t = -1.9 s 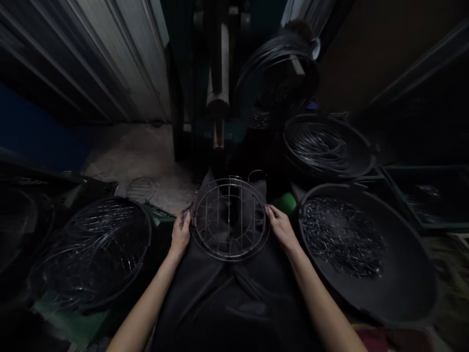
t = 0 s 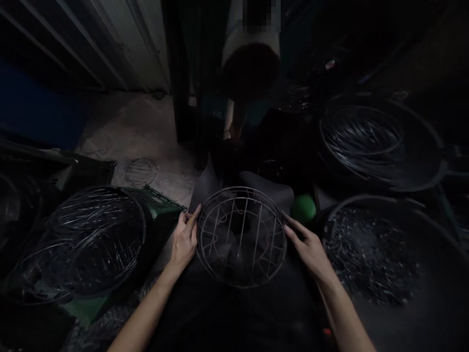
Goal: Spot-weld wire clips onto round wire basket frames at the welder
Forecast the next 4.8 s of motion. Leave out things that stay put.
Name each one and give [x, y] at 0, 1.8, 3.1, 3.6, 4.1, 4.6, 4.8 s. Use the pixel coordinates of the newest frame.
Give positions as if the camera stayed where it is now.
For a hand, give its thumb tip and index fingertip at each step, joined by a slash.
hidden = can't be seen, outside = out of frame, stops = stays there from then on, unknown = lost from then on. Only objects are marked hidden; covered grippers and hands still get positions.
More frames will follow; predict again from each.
round wire basket frame: [241, 237] [245, 229] [246, 244] [249, 244] [256, 249] [261, 239] [246, 228]
left hand: [194, 221]/[199, 205] [200, 228]/[203, 210] [199, 222]/[205, 220] [208, 234]/[207, 227] [215, 247]/[211, 235] [201, 252]/[196, 239] [184, 235]/[182, 218]
right hand: [283, 225]/[279, 213] [249, 285]/[287, 251] [241, 309]/[244, 294] [243, 308]/[244, 292] [253, 305]/[259, 292] [270, 300]/[267, 278] [321, 251]/[306, 227]

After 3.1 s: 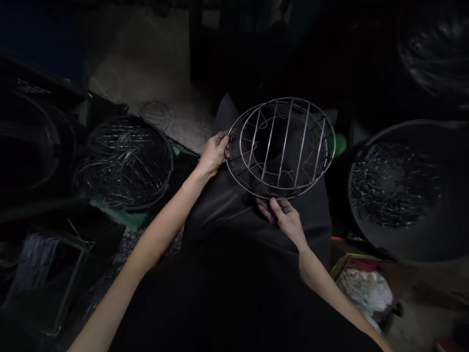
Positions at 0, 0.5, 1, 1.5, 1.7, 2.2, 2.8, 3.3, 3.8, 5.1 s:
round wire basket frame: [281, 149] [281, 153] [287, 158] [302, 134] [298, 104] [279, 136] [289, 123] [288, 129] [303, 127] [294, 112]
short bent wire clip: hidden hidden hidden hidden hidden hidden hidden hidden [385, 141] [289, 100]
left hand: [230, 134]/[235, 134] [240, 143]/[237, 141] [248, 152]/[241, 147] [243, 139]/[234, 135] [235, 102]/[229, 92] [233, 115]/[238, 109] [266, 133]/[289, 60] [258, 150]/[260, 83] [267, 133]/[288, 69] [251, 118]/[291, 65]
right hand: [272, 197]/[270, 195] [272, 199]/[269, 196] [280, 199]/[283, 196] [301, 188]/[296, 179] [372, 136]/[353, 126] [335, 113]/[317, 117] [396, 165]/[396, 162] [373, 178]/[368, 186] [401, 152]/[405, 144] [294, 123]/[275, 110]

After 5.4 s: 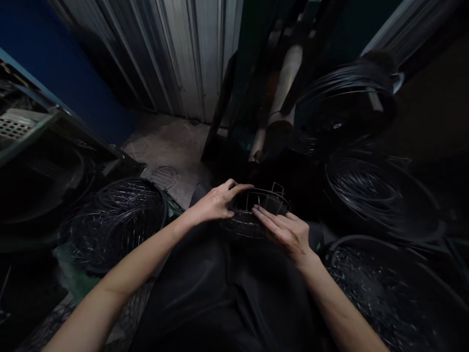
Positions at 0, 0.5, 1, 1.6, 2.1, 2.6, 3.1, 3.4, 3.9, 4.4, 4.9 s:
round wire basket frame: [256, 212] [252, 215] [251, 218] [260, 207] [258, 202] [259, 190] [258, 180] [258, 178] [261, 174] stops
short bent wire clip: [259, 202] [260, 204] [262, 211] [270, 209] [262, 195] [262, 186] [256, 175] [259, 173] stops
left hand: [236, 211]/[254, 185] [233, 214]/[253, 185] [235, 214]/[255, 193] [233, 206]/[255, 187] [234, 202]/[254, 183] [234, 196]/[247, 181] [238, 186]/[245, 173] [239, 185]/[245, 171] stops
right hand: [265, 219]/[251, 210] [265, 220]/[253, 210] [262, 220]/[268, 208] [270, 221]/[270, 223] [263, 203]/[261, 205] [261, 195]/[261, 195] [260, 186]/[260, 184] [260, 182]/[260, 182] [260, 182]/[259, 180] [260, 180]/[261, 181] [259, 178]/[260, 179]

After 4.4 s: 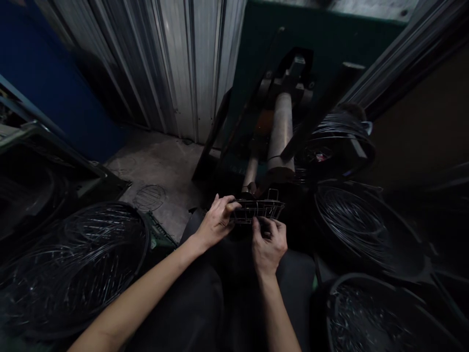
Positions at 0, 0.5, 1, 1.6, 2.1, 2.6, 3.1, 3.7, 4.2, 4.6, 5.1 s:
round wire basket frame: [256, 212] [254, 210] [253, 210] [253, 210] [256, 210] [254, 207] [253, 205] [246, 206] [253, 264] stops
left hand: [231, 220]/[240, 208] [231, 218]/[239, 206] [231, 217]/[238, 205] [232, 218]/[239, 206] [231, 219]/[240, 205] [231, 215]/[240, 203] [232, 212]/[238, 200] [225, 215]/[225, 199] [231, 262]/[238, 231] [236, 263]/[238, 232] [230, 269]/[236, 233]
right hand: [256, 219]/[257, 218] [255, 216]/[255, 215] [254, 216]/[256, 215] [254, 218]/[256, 216] [256, 218]/[257, 216] [255, 216]/[255, 214] [256, 214]/[254, 213] [348, 331]/[353, 333] unknown

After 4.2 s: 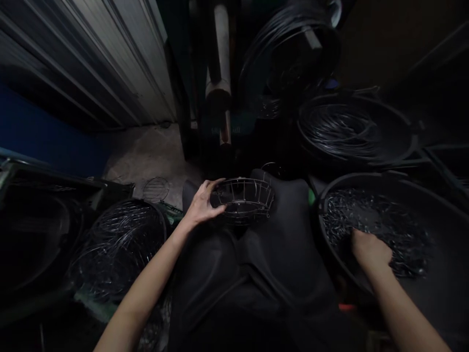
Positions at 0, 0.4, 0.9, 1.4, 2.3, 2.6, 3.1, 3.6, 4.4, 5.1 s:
round wire basket frame: [243, 199] [242, 200] [240, 200] [237, 203] [239, 192] [242, 187] [242, 182] [238, 183] [236, 179] [232, 159]
short bent wire clip: hidden hidden [223, 194] [226, 195] [272, 211] [297, 215] [245, 184] [241, 181] [238, 175] [230, 157]
left hand: [224, 205]/[223, 180] [229, 204]/[222, 181] [225, 210]/[220, 182] [222, 210]/[221, 185] [222, 202]/[232, 179] [224, 198]/[234, 177] [223, 194]/[236, 172] [219, 190]/[234, 171] [218, 189]/[228, 170] [215, 172]/[219, 153]

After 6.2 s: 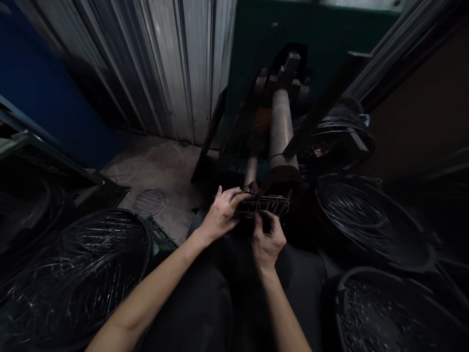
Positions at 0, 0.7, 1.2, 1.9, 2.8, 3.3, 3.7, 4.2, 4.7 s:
round wire basket frame: [260, 205] [259, 204] [247, 204] [261, 237] [264, 249] [264, 232] [259, 219] [260, 213] [256, 207]
short bent wire clip: hidden hidden hidden hidden [293, 280] [266, 226] [259, 217] [261, 212] [259, 207]
left hand: [237, 213]/[249, 196] [236, 212]/[248, 192] [225, 212]/[226, 193] [238, 243]/[246, 220] [246, 255]/[257, 233] [246, 240]/[256, 218] [244, 230]/[251, 208] [248, 224]/[253, 205] [246, 218]/[251, 199]
right hand: [257, 215]/[258, 213] [258, 215]/[257, 212] [349, 332]/[351, 336] [372, 338]/[372, 335] [297, 293]/[294, 284] [265, 234]/[265, 234] [259, 226]/[260, 225] [262, 222]/[262, 223] [259, 216]/[260, 216]

